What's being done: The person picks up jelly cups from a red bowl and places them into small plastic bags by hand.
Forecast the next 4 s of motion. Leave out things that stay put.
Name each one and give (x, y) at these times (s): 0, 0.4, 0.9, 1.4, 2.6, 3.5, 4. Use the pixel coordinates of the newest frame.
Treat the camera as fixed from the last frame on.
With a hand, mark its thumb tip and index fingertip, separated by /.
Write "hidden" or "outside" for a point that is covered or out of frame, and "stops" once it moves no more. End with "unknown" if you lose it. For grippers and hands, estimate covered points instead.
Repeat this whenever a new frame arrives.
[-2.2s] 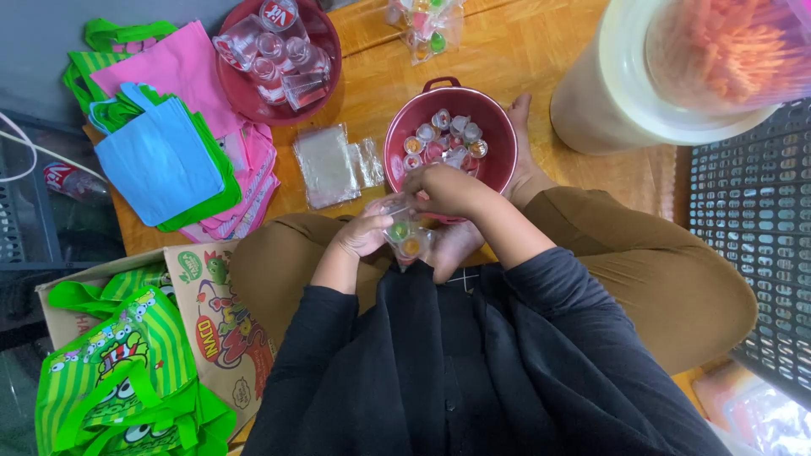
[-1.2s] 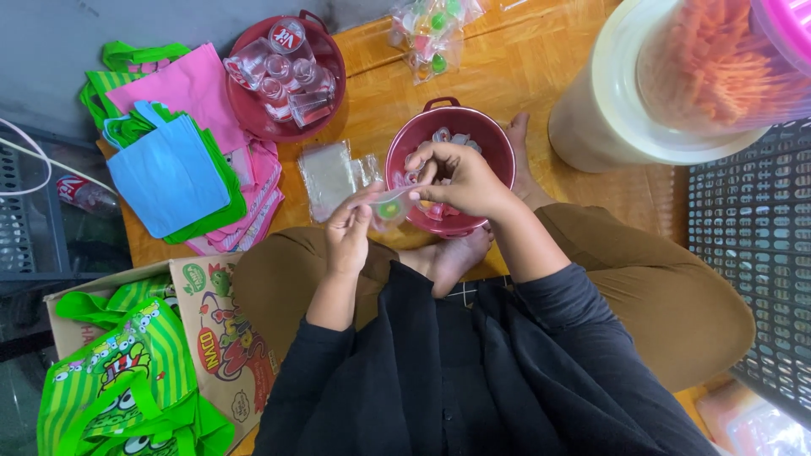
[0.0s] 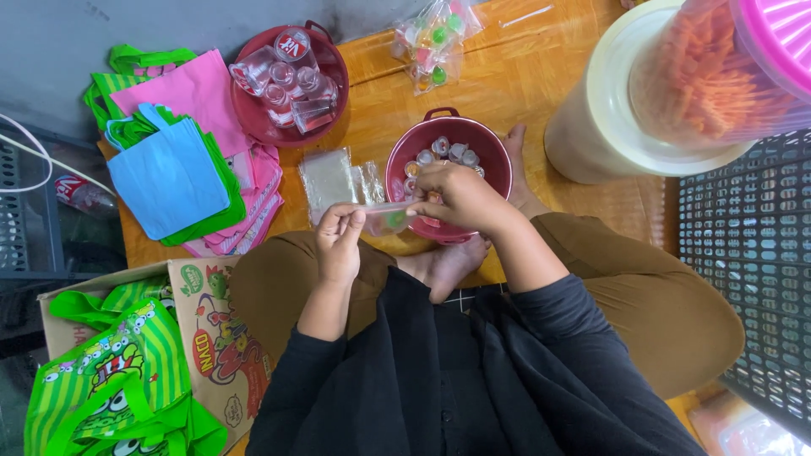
small clear plastic bag with green and orange jelly cups: (387, 219) (426, 237) (462, 46) (476, 97) stops
small clear plastic bag: (369, 181) (369, 181) (369, 181) (362, 183) (380, 227) (396, 194) (404, 202)
left hand: (361, 211)/(360, 212) (386, 230)/(389, 229) (362, 208)/(343, 183) (355, 205)/(358, 200) (399, 230)/(381, 230) (374, 214)/(346, 194) (415, 248)/(364, 173)
right hand: (411, 212)/(426, 205) (440, 225)/(454, 217) (488, 121)/(486, 106) (450, 153)/(444, 142) (402, 229)/(393, 213) (422, 176)/(432, 171) (408, 204)/(407, 205)

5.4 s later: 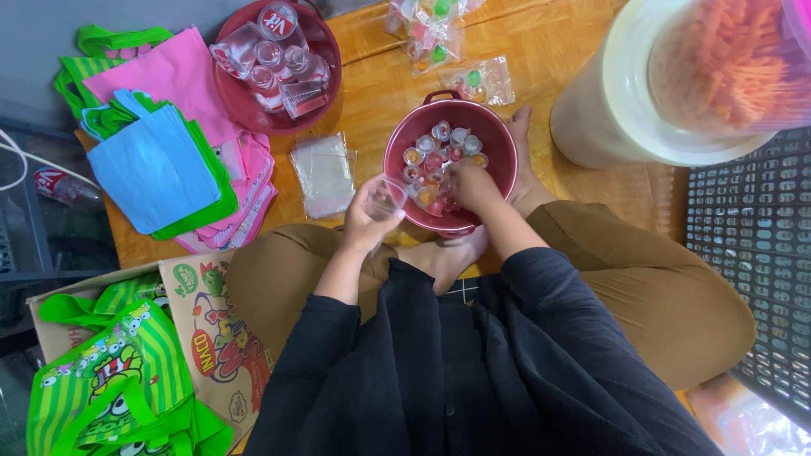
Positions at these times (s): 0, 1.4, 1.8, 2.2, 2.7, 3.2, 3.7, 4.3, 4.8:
small clear plastic bag: (384, 203) (384, 202) (387, 205) (385, 199) (384, 201) (388, 202) (388, 207) (382, 201) (394, 218)
pink jelly cup: hidden (444, 207) (402, 179) (386, 201) (385, 205) hidden hidden (403, 205) (409, 221)
green jelly cup: hidden hidden hidden hidden hidden (419, 167) (385, 209) (376, 209) (388, 223)
left hand: (409, 217)/(386, 176) (402, 213)/(383, 181) (410, 218)/(390, 180) (402, 210)/(385, 180) (402, 212)/(384, 181) (405, 219)/(389, 182) (412, 236)/(386, 189) (348, 202)/(345, 196) (380, 210)/(379, 207)
right hand: (454, 183)/(446, 176) (441, 214)/(443, 204) (410, 178)/(416, 160) (474, 160)/(468, 155) (473, 166)/(471, 163) (424, 181)/(419, 157) (403, 225)/(406, 223) (415, 193)/(411, 175) (398, 211)/(400, 207)

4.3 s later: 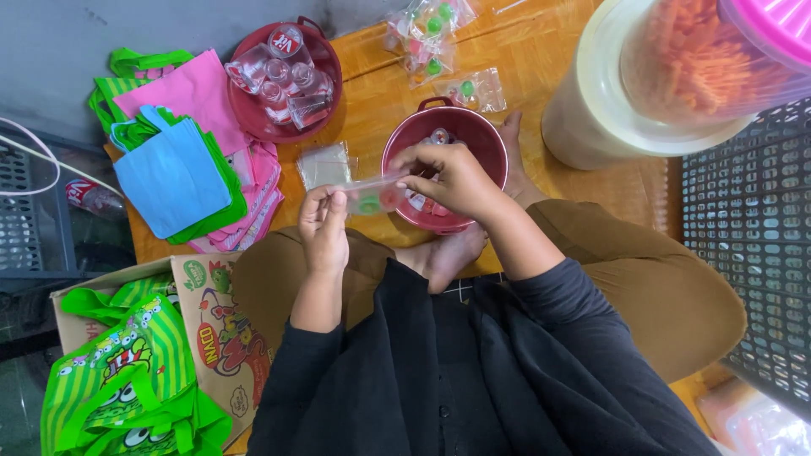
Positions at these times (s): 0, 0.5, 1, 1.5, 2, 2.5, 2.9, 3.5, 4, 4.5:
small clear plastic bag: (374, 196) (386, 212) (384, 216) (383, 203) (461, 144) (487, 69) stops
small clear plastic bag: hidden hidden hidden hidden hidden (334, 184) (368, 195) (386, 210) (361, 199) (375, 203)
green jelly cup: (369, 204) (381, 217) (385, 221) (380, 209) (460, 146) (486, 63) stops
left hand: (340, 196)/(338, 191) (370, 203)/(370, 201) (374, 204)/(378, 204) (352, 199)/(355, 197) (337, 193)/(323, 191) (341, 216)/(337, 207) (349, 204)/(354, 198) (364, 232)/(362, 220) (356, 214)/(338, 223) (355, 217)/(335, 219)
right hand: (398, 183)/(394, 167) (384, 202)/(386, 198) (383, 204)/(389, 201) (401, 187)/(411, 185) (451, 130)/(461, 131) (520, 101)/(515, 94) (414, 191)/(410, 127) (398, 210)/(392, 188) (408, 180)/(402, 166) (411, 183)/(409, 173)

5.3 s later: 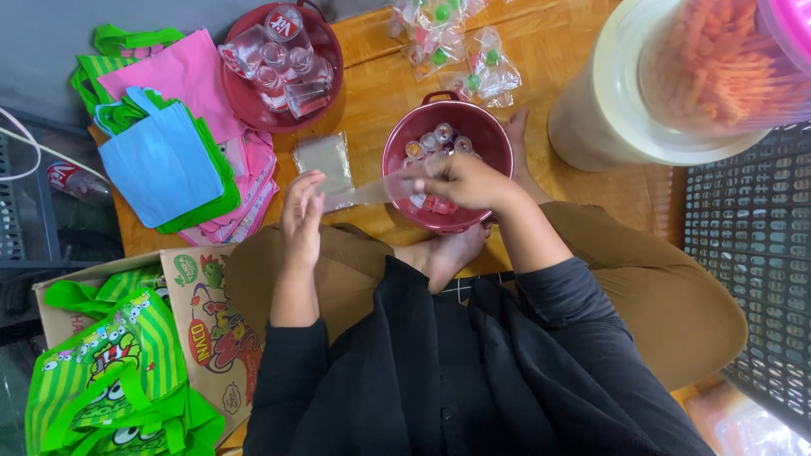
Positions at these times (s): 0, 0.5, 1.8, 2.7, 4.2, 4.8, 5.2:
small clear plastic bag: (378, 190) (374, 221) (381, 198) (383, 196) (385, 196) (382, 196) (364, 196)
orange jelly cup: hidden hidden hidden hidden (413, 156) (378, 203) (366, 204)
left hand: (320, 194)/(322, 174) (390, 219)/(379, 181) (398, 209)/(379, 174) (406, 207)/(383, 169) (401, 212)/(384, 177) (399, 209)/(377, 175) (390, 206)/(352, 167)
right hand: (420, 188)/(410, 186) (430, 144)/(421, 132) (439, 163)/(445, 146) (428, 188)/(435, 178) (409, 176)/(409, 146) (447, 161)/(447, 160) (385, 176)/(376, 162)

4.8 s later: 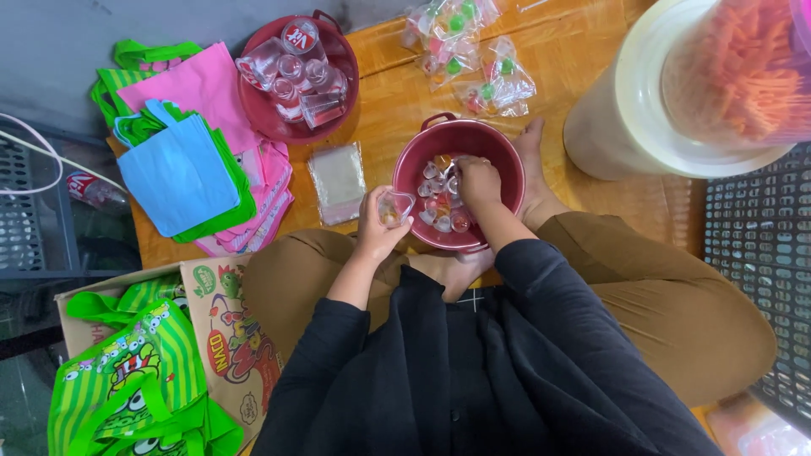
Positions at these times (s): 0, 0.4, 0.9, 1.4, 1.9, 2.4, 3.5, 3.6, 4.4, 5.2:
small clear plastic bag: (394, 209) (376, 209) (383, 205) (396, 218) (397, 227) (395, 225) (493, 66) (495, 57) stops
small clear plastic bag: hidden hidden hidden hidden hidden hidden (336, 180) (336, 180) (328, 186) (286, 200)
purple jelly cup: hidden (369, 207) (382, 210) (390, 223) hidden hidden (481, 63) (488, 67) stops
left hand: (411, 222)/(389, 188) (402, 219)/(365, 182) (404, 232)/(367, 186) (371, 223)/(371, 220) (391, 225)/(393, 223) (387, 221)/(389, 220) (367, 213)/(345, 189) (366, 210)/(351, 193) (312, 198)/(309, 192) (275, 196)/(268, 202)
right hand: (458, 172)/(457, 171) (398, 192)/(389, 179) (404, 222)/(403, 220) (410, 235)/(404, 195) (403, 226)/(415, 227) (397, 222)/(406, 220) (527, 99)/(526, 84) (532, 105)/(525, 97) (494, 127)/(492, 115) (471, 147)/(466, 135)

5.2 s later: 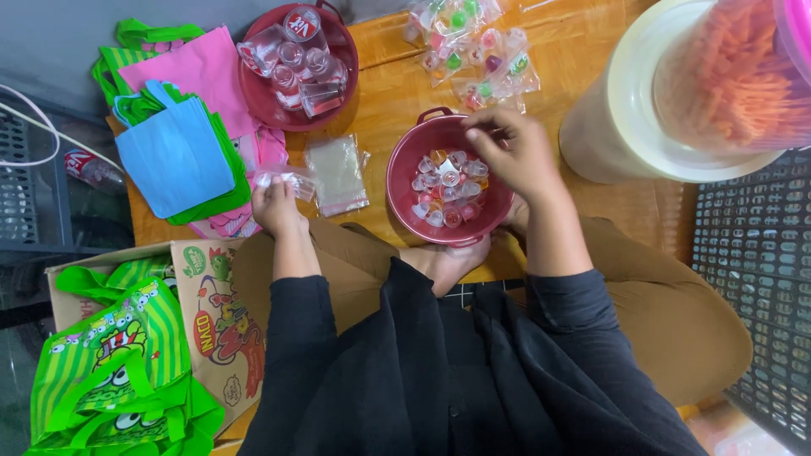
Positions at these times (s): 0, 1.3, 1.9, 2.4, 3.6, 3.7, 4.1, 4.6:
small clear plastic bag: (285, 182) (397, 178) (409, 178) (420, 211) (389, 197) stops
whitish jelly cup: hidden hidden hidden hidden (433, 180) (418, 159) (383, 198) hidden
left hand: (275, 178)/(266, 184) (380, 199)/(358, 176) (374, 200)/(372, 187) (366, 217)/(352, 167) (412, 219)/(388, 177) (414, 219)/(390, 176) (400, 206)/(381, 177) (404, 218)/(387, 182)
right hand: (471, 133)/(467, 122) (430, 172)/(434, 131) (442, 171)/(441, 160) (450, 208)/(442, 205) (431, 191)/(427, 186) (417, 171)/(419, 150) (449, 201)/(453, 190) (390, 206)/(385, 184)

